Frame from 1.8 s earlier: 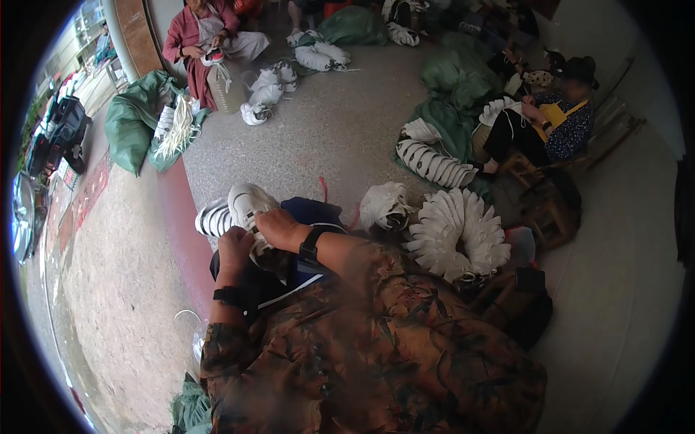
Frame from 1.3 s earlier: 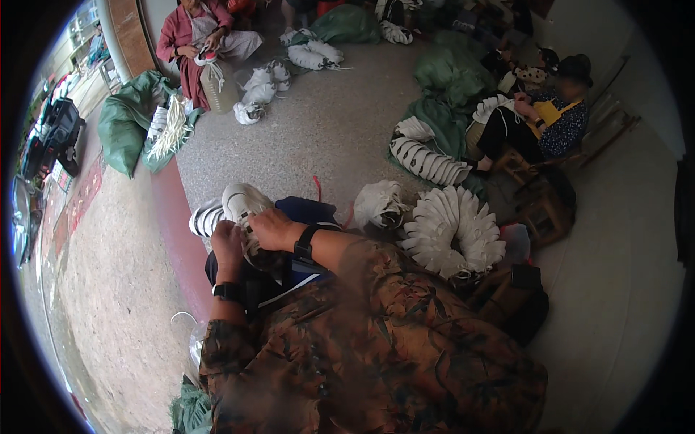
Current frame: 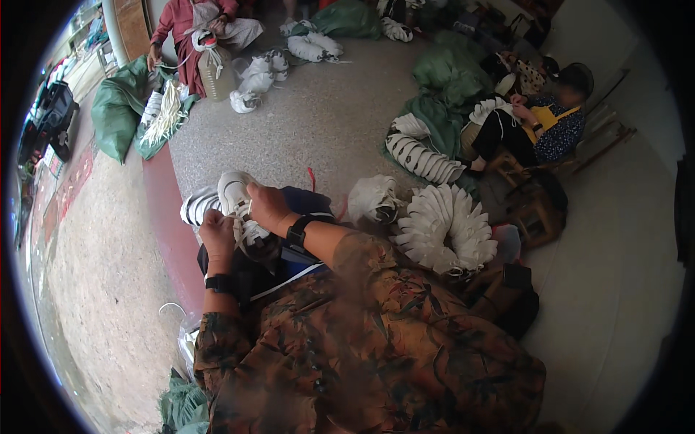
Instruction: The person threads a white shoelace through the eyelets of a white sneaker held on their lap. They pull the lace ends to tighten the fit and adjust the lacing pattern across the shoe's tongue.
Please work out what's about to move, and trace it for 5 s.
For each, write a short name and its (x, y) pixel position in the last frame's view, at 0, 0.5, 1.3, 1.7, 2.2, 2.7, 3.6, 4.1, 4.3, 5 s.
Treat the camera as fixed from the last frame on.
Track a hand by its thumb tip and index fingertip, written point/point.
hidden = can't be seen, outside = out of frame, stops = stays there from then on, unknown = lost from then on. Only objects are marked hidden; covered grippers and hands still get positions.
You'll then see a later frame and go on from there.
left hand: (225, 215)/(222, 223) (229, 224)/(223, 225) (224, 256)/(220, 248) (210, 273)/(210, 272) (201, 305)/(201, 305) (213, 317)/(210, 319) (229, 233)/(232, 232) (240, 239)/(239, 246) (234, 238)/(235, 242) (239, 232)/(240, 231)
right hand: (252, 201)/(252, 197) (251, 205)/(253, 199) (275, 227)/(280, 225) (296, 218)/(300, 217) (350, 216)/(351, 219) (333, 232)/(338, 233) (277, 210)/(284, 211) (271, 214)/(279, 212) (272, 221)/(277, 217) (257, 232)/(251, 225)

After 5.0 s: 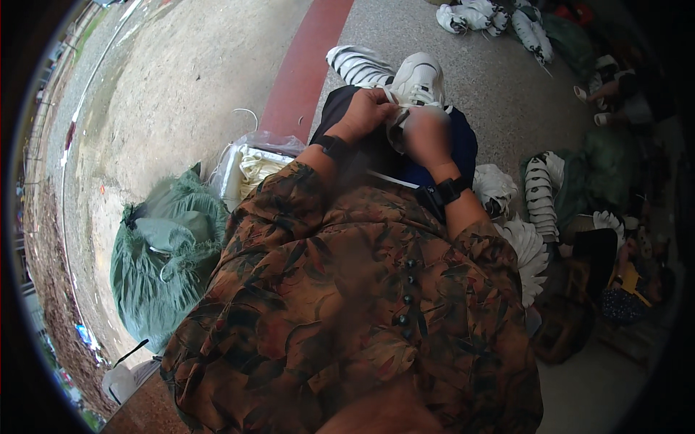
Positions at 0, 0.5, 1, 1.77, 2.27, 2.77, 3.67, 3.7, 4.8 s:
white sneaker upper: (417, 92) (417, 89) (419, 89) (422, 92) (423, 92) (422, 90) (415, 99) (415, 98) (488, 110)
white shoelace: (414, 100) (416, 103) (414, 97) (427, 115) (427, 106) (423, 99) (412, 112) (412, 111) (507, 99)
left hand: (395, 108)/(396, 107) (396, 108)/(388, 108) (389, 112)/(386, 111) (419, 129)/(420, 127) (425, 125)/(422, 124) (423, 128)/(422, 126) (359, 120)/(352, 109) (359, 120)/(352, 109) (393, 96)/(389, 86)
right hand: (411, 122)/(410, 112) (411, 123)/(405, 113) (401, 119)/(400, 117) (437, 151)/(438, 150) (439, 146)/(439, 145) (440, 145)/(438, 144) (405, 150)/(405, 144) (405, 150)/(405, 144) (480, 132)/(487, 133)

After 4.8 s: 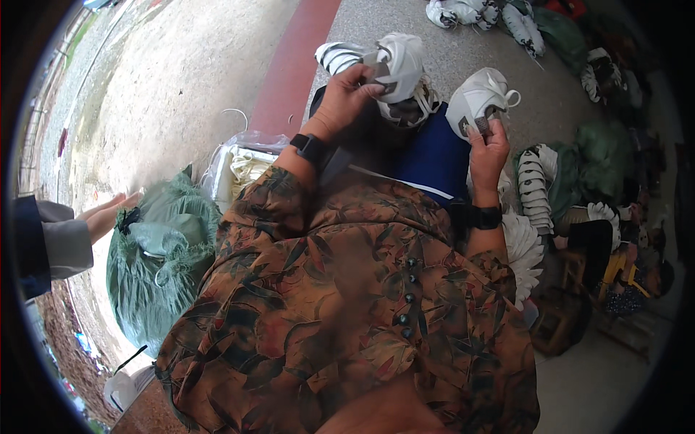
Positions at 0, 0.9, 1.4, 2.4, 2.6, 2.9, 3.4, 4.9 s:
white sneaker upper: (397, 67) (404, 83) (410, 85) (405, 99) stops
white shoelace: (402, 182) (402, 182) (402, 182) (398, 177) (418, 160) (424, 131) (382, 109) (437, 84)
left hand: (380, 92)/(376, 82) (395, 142)/(399, 139) (405, 131)/(406, 120) (391, 177)/(394, 165) (404, 170)/(402, 167) (370, 117)/(366, 121) (250, 109)/(248, 113) (418, 112)/(418, 109)
right hand: (470, 126)/(478, 126) (409, 103)/(427, 89) (413, 114)/(430, 95) (411, 195)/(414, 191) (420, 175)/(423, 181) (448, 158)/(447, 166) (486, 143)/(483, 149) (420, 106)/(422, 109)

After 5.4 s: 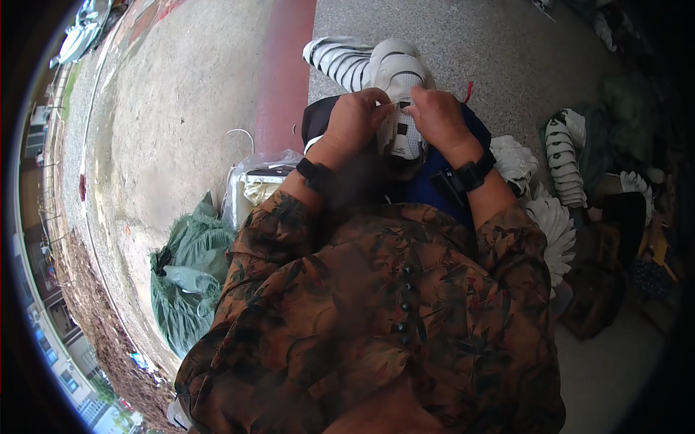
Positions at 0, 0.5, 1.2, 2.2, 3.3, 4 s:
white shoelace: (395, 105) (401, 100) (406, 102) (411, 100) stops
left hand: (386, 110)/(383, 106) (387, 105)/(384, 102) (398, 101)/(393, 98) (404, 99)/(400, 94) (400, 102)/(398, 94) (355, 102)/(353, 100)
right hand: (406, 108)/(418, 102) (407, 100)/(414, 98) (407, 106)/(414, 99) (411, 104)/(419, 95) (439, 110)/(434, 94) (444, 97)/(444, 98)

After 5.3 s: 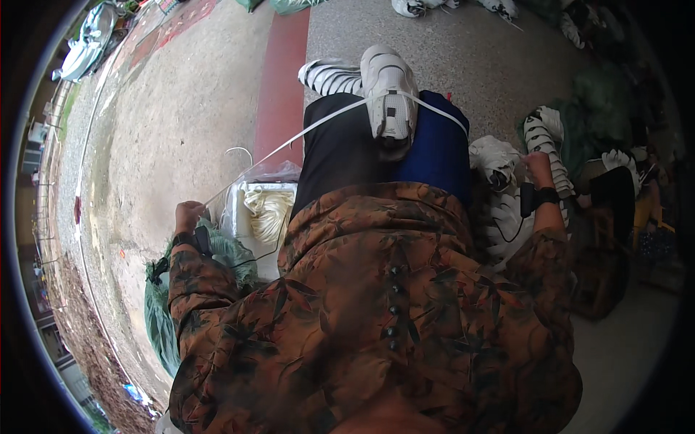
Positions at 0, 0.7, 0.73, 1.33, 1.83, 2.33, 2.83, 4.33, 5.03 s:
white shoelace: (389, 92) (393, 95) (393, 95) (391, 95) (401, 87) (406, 92) (402, 92) (376, 104) (392, 89)
left hand: (205, 204)/(205, 206) (277, 184)/(275, 190) (285, 181)/(282, 187) (368, 113)/(374, 100) (393, 100)/(395, 80) (397, 104)/(396, 99) (392, 144)/(387, 142) (375, 84)/(370, 83) (389, 95)/(383, 94)
right hand: (524, 159)/(528, 163) (408, 88)/(415, 92) (409, 88)/(415, 91) (402, 92)/(405, 88) (406, 90)/(404, 89) (407, 96)/(405, 94) (409, 94)/(405, 93) (389, 96)/(389, 82) (394, 90)/(394, 88)

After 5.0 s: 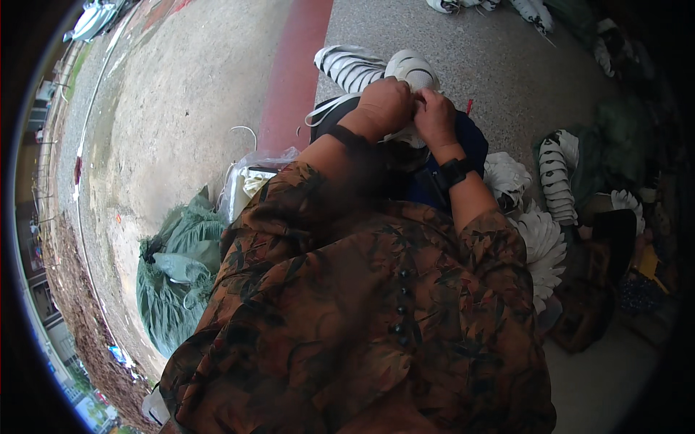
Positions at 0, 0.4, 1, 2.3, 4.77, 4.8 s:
white shoelace: (414, 95) (400, 96) (443, 97) (413, 109) (553, 178) (553, 179)
left hand: (409, 102)/(403, 99) (401, 100)/(399, 93) (400, 97)/(393, 93) (407, 108)/(408, 112) (411, 83)/(407, 85) (410, 83)/(406, 84)
right hand: (416, 98)/(416, 95) (408, 98)/(415, 98) (514, 115)/(505, 128) (416, 110)/(415, 109) unknown

